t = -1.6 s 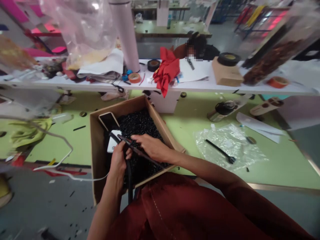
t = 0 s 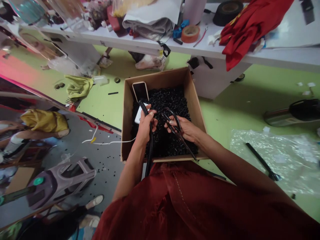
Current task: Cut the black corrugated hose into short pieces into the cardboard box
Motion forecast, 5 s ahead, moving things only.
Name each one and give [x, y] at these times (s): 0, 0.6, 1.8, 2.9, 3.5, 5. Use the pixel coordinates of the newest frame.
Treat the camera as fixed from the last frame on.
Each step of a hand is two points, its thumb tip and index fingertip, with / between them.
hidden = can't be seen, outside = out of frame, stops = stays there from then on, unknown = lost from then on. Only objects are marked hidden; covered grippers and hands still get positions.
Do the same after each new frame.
black corrugated hose: [150, 145] [145, 151] [142, 151] [150, 151] [154, 147] [143, 147]
large black-handled scissors: [179, 134] [175, 130] [174, 122] [156, 127] [159, 115] [173, 112]
left hand: [155, 112]/[152, 106] [157, 117]/[157, 109] [149, 125]/[151, 119] [155, 121]/[159, 122] [158, 121]/[158, 111] [150, 111]/[154, 113]
right hand: [167, 123]/[169, 121] [164, 115]/[165, 117] [164, 114]/[164, 118] [158, 137]/[153, 138] [167, 133]/[163, 122] [167, 124]/[169, 114]

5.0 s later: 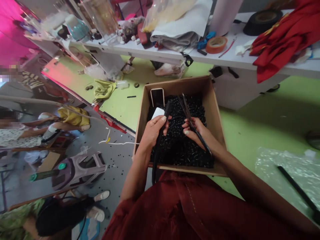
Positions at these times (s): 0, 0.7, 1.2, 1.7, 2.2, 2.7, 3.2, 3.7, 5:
black corrugated hose: [157, 152] [158, 155] [159, 155] [157, 157] [157, 156] [158, 153] [158, 154] [159, 153] [159, 161]
large black-handled scissors: [190, 121] [188, 128] [188, 129] [186, 131] [186, 129] [187, 128] [186, 131] [186, 130] [185, 132]
left hand: [167, 117]/[171, 120] [174, 124]/[175, 122] [174, 125]/[175, 123] [173, 127]/[173, 129] [171, 126]/[172, 129] [172, 125]/[174, 129] [174, 126]/[176, 126] [174, 126]/[174, 127] [171, 128]/[171, 125]
right hand: [183, 132]/[186, 122] [182, 137]/[186, 125] [183, 137]/[185, 128] [189, 138]/[187, 135] [190, 137]/[188, 134] [186, 136]/[185, 129] [181, 140]/[183, 132] [181, 138]/[184, 130] [179, 141]/[181, 134]

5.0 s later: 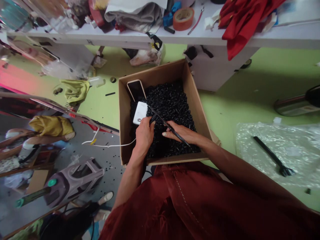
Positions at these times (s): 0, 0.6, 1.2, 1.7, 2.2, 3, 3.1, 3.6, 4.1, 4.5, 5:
black corrugated hose: [146, 160] [146, 160] [143, 157] [144, 151] [143, 152] [143, 153] [143, 153] [143, 155] [143, 156] [144, 154] [148, 156]
large black-handled scissors: [167, 125] [168, 125] [168, 123] [170, 118] [169, 124] [169, 125] [169, 125] [169, 126] [169, 127] [171, 121] [176, 113]
left hand: [153, 123]/[153, 120] [153, 124]/[154, 120] [157, 123]/[158, 121] [157, 122]/[157, 120] [153, 119]/[155, 116] [155, 121]/[156, 116] [155, 121]/[156, 116] [156, 122]/[159, 120] [156, 123]/[158, 122] [158, 127]/[159, 121] [169, 132]/[168, 130]
right hand: [162, 135]/[164, 127] [169, 132]/[166, 130] [168, 129]/[167, 129] [167, 126]/[168, 121] [163, 134]/[166, 123] [164, 134]/[165, 125] [164, 134]/[165, 124] [169, 131]/[168, 129] [171, 132]/[171, 129] [172, 127]/[171, 124] [168, 124]/[169, 115]

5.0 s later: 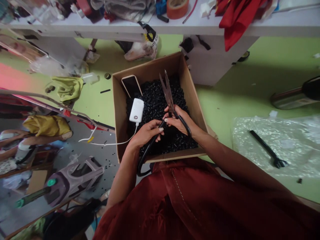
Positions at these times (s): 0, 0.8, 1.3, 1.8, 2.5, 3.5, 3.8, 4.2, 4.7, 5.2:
large black-handled scissors: [173, 109] [170, 111] [165, 120] [165, 120] [166, 119] [167, 121] [168, 116] [167, 118] [166, 120] [166, 122]
left hand: [165, 129]/[164, 127] [151, 114]/[153, 113] [150, 115]/[152, 115] [150, 116]/[153, 114] [150, 117]/[153, 116] [152, 122]/[152, 118] [153, 119]/[153, 118] [151, 116]/[153, 115] [151, 118]/[154, 117] [154, 120]/[156, 121]
right hand: [165, 120]/[165, 112] [163, 120]/[166, 113] [161, 130]/[162, 119] [161, 129]/[162, 118] [161, 128]/[163, 118] [169, 126]/[170, 123] [166, 122]/[168, 118] [164, 127]/[164, 119] [163, 130]/[164, 122] [164, 129]/[165, 125]

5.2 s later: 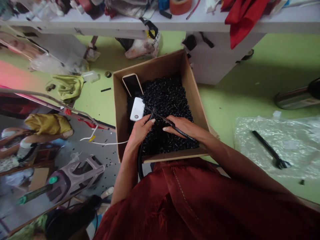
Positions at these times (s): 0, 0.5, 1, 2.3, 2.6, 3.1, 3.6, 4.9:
black corrugated hose: [140, 152] [140, 152] [142, 150] [143, 144] stops
large black-handled scissors: [167, 121] [167, 123] [170, 118] [173, 115] [173, 116] [174, 118] [174, 119] [177, 112]
left hand: [155, 120]/[157, 121] [155, 120]/[155, 124] [155, 117]/[157, 115] [159, 109]/[160, 109] [160, 110]/[161, 111] [161, 112]/[162, 115] [163, 113]/[163, 117] [159, 118]/[159, 114]
right hand: [165, 129]/[166, 125] [169, 128]/[167, 125] [171, 124]/[169, 121] [169, 125]/[172, 117] [169, 127]/[170, 118] [169, 130]/[170, 119] [174, 124]/[173, 121] [178, 118]/[179, 116]

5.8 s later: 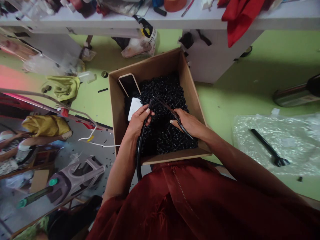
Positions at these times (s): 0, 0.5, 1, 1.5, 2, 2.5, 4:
left hand: [152, 110]/[152, 106] [156, 111]/[156, 109] [159, 114]/[160, 111] [160, 118]/[159, 118] [157, 116]/[154, 118] [146, 105]/[147, 109] [159, 116]/[161, 109]

